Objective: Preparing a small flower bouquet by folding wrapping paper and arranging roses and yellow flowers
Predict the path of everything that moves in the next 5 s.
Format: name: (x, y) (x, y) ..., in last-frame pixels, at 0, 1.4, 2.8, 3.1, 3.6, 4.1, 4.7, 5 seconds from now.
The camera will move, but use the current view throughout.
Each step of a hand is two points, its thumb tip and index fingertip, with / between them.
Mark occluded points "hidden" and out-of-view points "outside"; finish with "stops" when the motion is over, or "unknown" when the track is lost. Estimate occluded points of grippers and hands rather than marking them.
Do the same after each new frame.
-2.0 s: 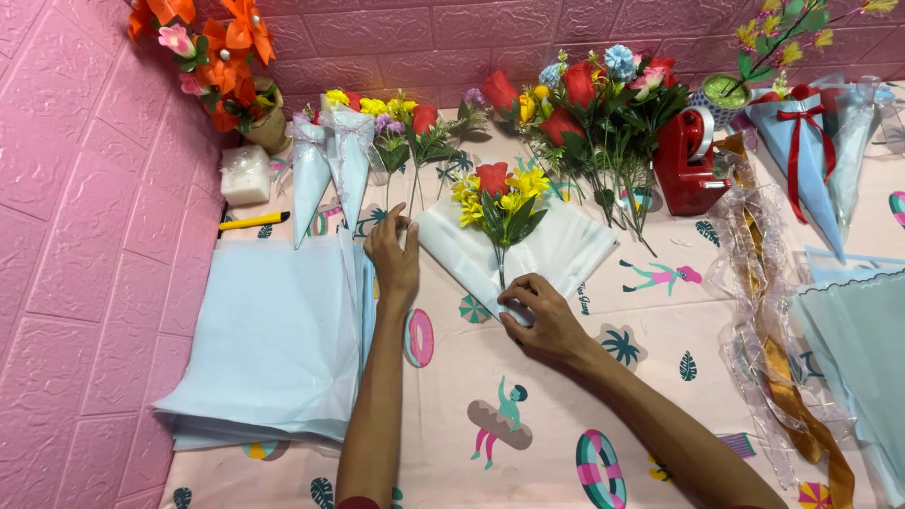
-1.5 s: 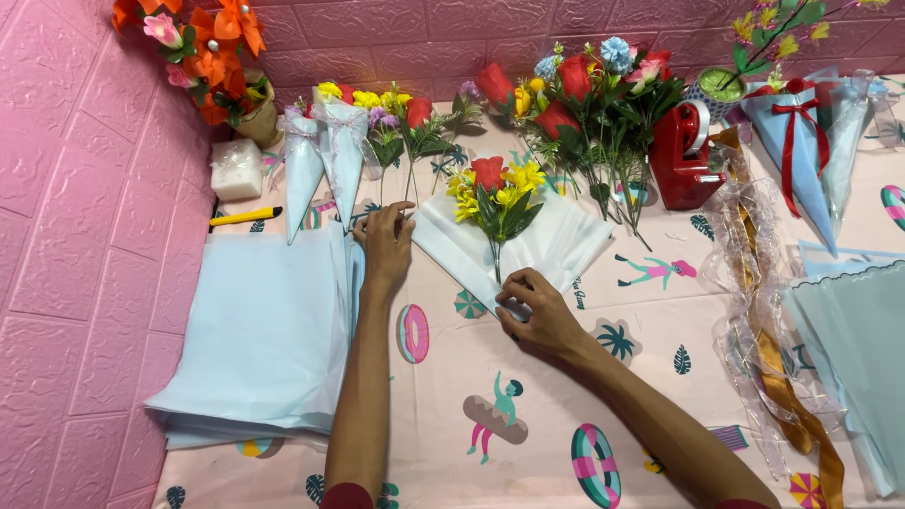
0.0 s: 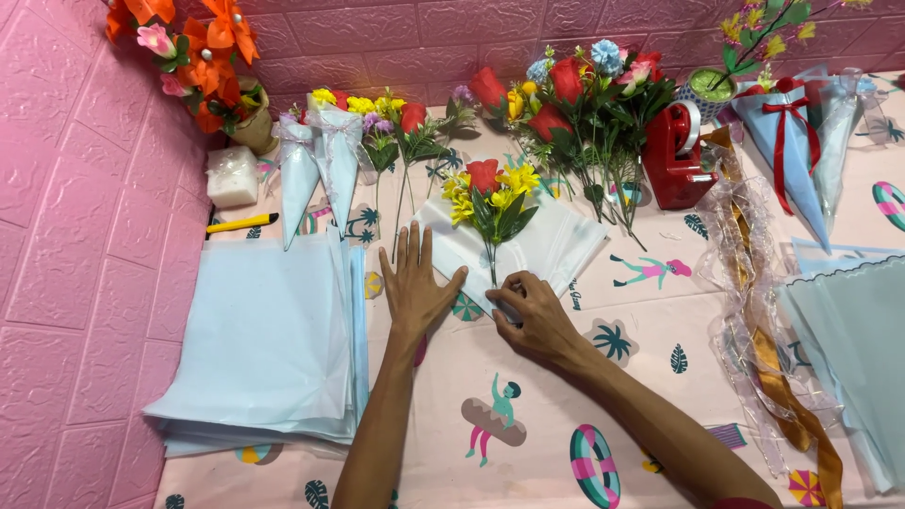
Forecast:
small piece of clear tape: hidden hidden (736, 203) (587, 198) (472, 261) stops
right hand: (493, 312)/(487, 294) (491, 314)/(490, 302) (767, 194)/(770, 198) (589, 200)/(590, 190) (473, 267)/(469, 252) (469, 264)/(465, 244) (464, 264)/(471, 249) (468, 266)/(461, 260)

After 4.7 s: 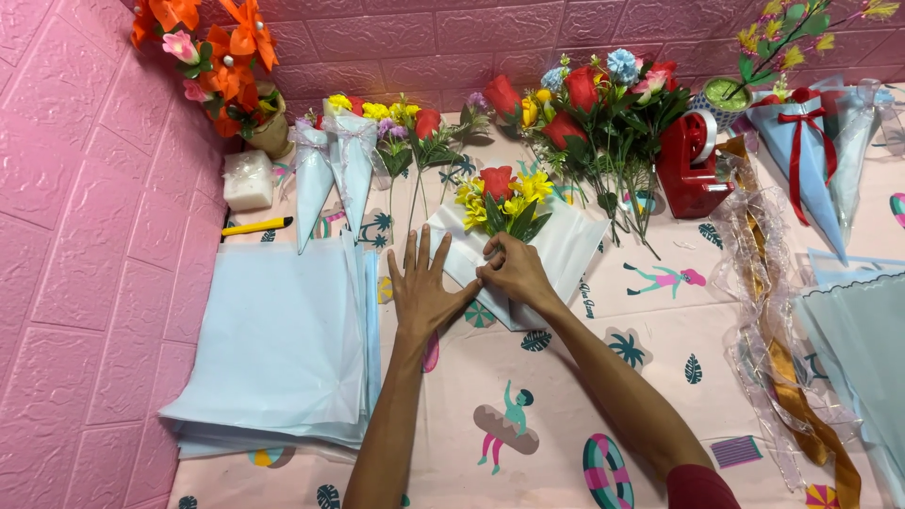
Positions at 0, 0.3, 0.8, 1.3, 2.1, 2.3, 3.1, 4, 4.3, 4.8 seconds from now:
left hand: (484, 279)/(450, 235) (484, 278)/(450, 234) (485, 280)/(449, 234) (484, 280)/(449, 235) (486, 283)/(449, 235) (486, 285)/(449, 235) (488, 281)/(450, 234) (481, 270)/(450, 236) (474, 265)/(452, 235) (450, 251)/(426, 226)
right hand: (479, 271)/(486, 255) (483, 272)/(476, 266) (485, 271)/(476, 261) (480, 269)/(472, 267) (482, 270)/(473, 268) (486, 273)/(473, 269) (498, 282)/(477, 269) (503, 288)/(477, 267) (506, 289)/(484, 271) (506, 294)/(498, 277)

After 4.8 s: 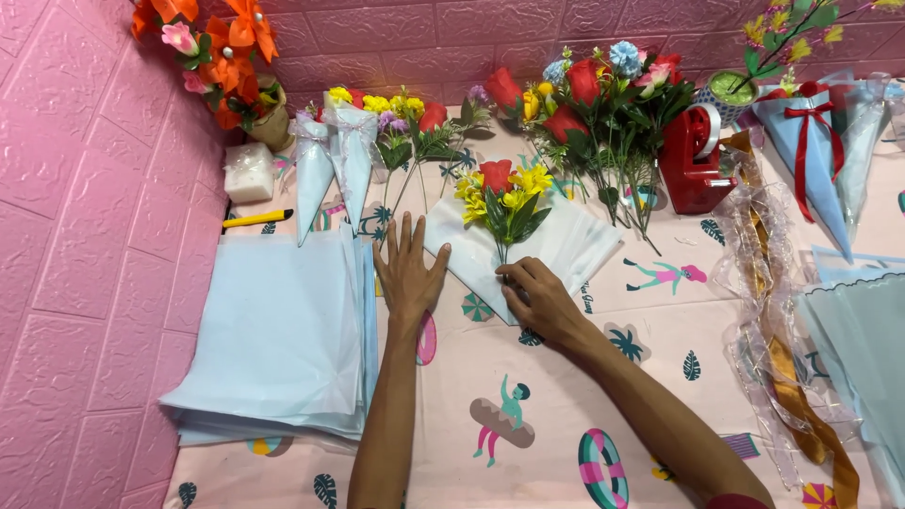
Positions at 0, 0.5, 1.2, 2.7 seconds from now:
left hand: (447, 245)/(423, 219) (474, 264)/(463, 233) (461, 251)/(450, 225) (465, 251)/(447, 213)
right hand: (502, 288)/(495, 272) (505, 286)/(501, 273) (501, 295)/(500, 272) (562, 253)/(563, 250)

